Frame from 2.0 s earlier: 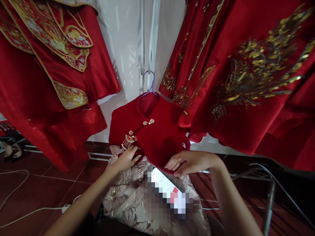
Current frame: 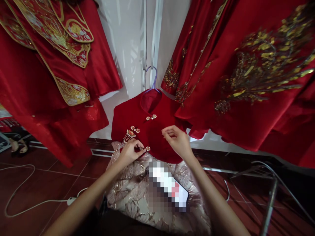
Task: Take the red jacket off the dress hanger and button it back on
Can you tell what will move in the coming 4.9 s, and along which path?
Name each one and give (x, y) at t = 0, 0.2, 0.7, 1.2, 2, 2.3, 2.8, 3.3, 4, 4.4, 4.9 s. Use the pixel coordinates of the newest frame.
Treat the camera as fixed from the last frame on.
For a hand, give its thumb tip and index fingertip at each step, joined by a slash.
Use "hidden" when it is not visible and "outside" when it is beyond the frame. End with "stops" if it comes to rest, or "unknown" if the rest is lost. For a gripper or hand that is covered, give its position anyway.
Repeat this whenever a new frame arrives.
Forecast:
red velvet jacket: (150, 128) (150, 127) (151, 127) (152, 127) (154, 128) (155, 128) (154, 129) (153, 108) (154, 123) (159, 128) (159, 128)
champagne brocade dress: (146, 184) (146, 184) (146, 184) (146, 184) (146, 184) (146, 184) (146, 184) (146, 184) (151, 169) stops
left hand: (144, 150)/(143, 149) (145, 153)/(145, 151) (145, 153)/(144, 154) (138, 131)/(138, 131) (154, 120)/(154, 119) (156, 120)/(155, 119) (151, 118)/(155, 115) (129, 115)/(124, 101) (119, 129)/(118, 127) (130, 106)/(131, 108) (125, 123)/(122, 129)
right hand: (163, 134)/(162, 133) (151, 149)/(150, 146) (147, 153)/(146, 150) (151, 154)/(149, 151) (169, 161)/(163, 158) (174, 158)/(168, 156) (154, 99)/(151, 99) (165, 104)/(175, 105) (183, 105)/(186, 111) (184, 103)/(184, 104) (195, 122)/(193, 123)

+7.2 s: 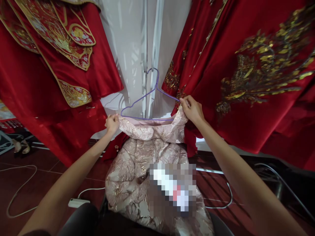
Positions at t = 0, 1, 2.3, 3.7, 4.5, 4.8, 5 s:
red velvet jacket: (157, 123) (154, 127) (145, 115) (153, 129) stops
champagne brocade dress: (151, 169) (153, 171) (149, 186) stops
left hand: (117, 116)/(118, 117) (113, 134)/(111, 135) (133, 105)/(131, 109) (151, 120)/(149, 120) (152, 127)/(151, 124) stops
right hand: (181, 100)/(182, 103) (181, 102)/(181, 106) (158, 110)/(162, 107) (161, 121)/(164, 119) (156, 124)/(157, 120) stops

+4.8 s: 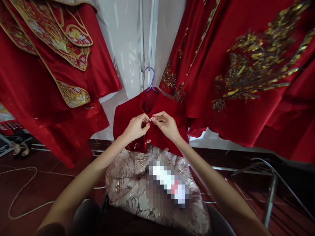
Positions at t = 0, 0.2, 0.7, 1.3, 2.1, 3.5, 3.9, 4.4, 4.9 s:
left hand: (149, 125)/(150, 123) (151, 123)/(150, 123) (152, 124)/(153, 123) (151, 135)/(152, 127) (133, 134)/(133, 130) (136, 130)/(136, 128) (134, 140)/(134, 137) (139, 148)/(140, 147) (138, 150)/(140, 148)
right hand: (153, 120)/(153, 117) (154, 120)/(153, 116) (153, 122)/(152, 115) (161, 141)/(161, 128) (150, 139)/(149, 135) (140, 128)/(138, 125) (150, 138)/(146, 135) (157, 144)/(157, 140) (148, 152)/(148, 147)

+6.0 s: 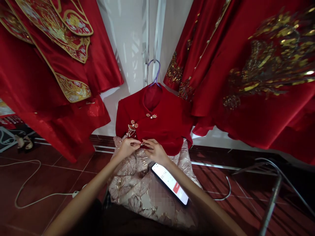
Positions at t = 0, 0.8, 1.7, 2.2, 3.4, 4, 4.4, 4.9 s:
left hand: (140, 146)/(141, 144) (142, 145)/(143, 144) (142, 146)/(142, 145) (143, 146)/(141, 145) (142, 145)/(141, 142) (142, 145)/(141, 145) (149, 150)/(150, 150) (138, 124)/(140, 126)
right hand: (145, 151)/(142, 141) (148, 146)/(147, 141) (147, 147)/(146, 142) (146, 147)/(145, 142) (147, 147)/(145, 141) (145, 148)/(144, 143) (147, 153)/(147, 140) (154, 141)/(153, 134)

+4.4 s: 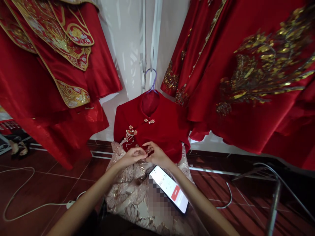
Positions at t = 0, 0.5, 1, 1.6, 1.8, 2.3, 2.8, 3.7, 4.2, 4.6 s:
red velvet jacket: (150, 128) (151, 127) (152, 127) (152, 127) (152, 128) (153, 128) (153, 128) (155, 106) (155, 112) (154, 123)
champagne brocade dress: (147, 184) (147, 184) (147, 184) (147, 184) (147, 184) (147, 184) (147, 184) (147, 184) (147, 184) (151, 172)
left hand: (146, 156)/(147, 156) (135, 129)/(138, 131) (139, 129)/(139, 131) (150, 124)/(152, 120) (152, 124)/(152, 121) (156, 125)/(156, 125) (151, 123)/(154, 121) (122, 113)/(119, 102) (119, 108)/(118, 109) (123, 138)/(123, 138)
right hand: (145, 158)/(144, 146) (151, 146)/(150, 139) (150, 148)/(149, 141) (155, 161)/(153, 154) (157, 159)/(156, 155) (157, 155)/(155, 154) (158, 109)/(159, 106) (173, 110)/(181, 107) (178, 109)/(186, 114) (195, 101)/(192, 108)

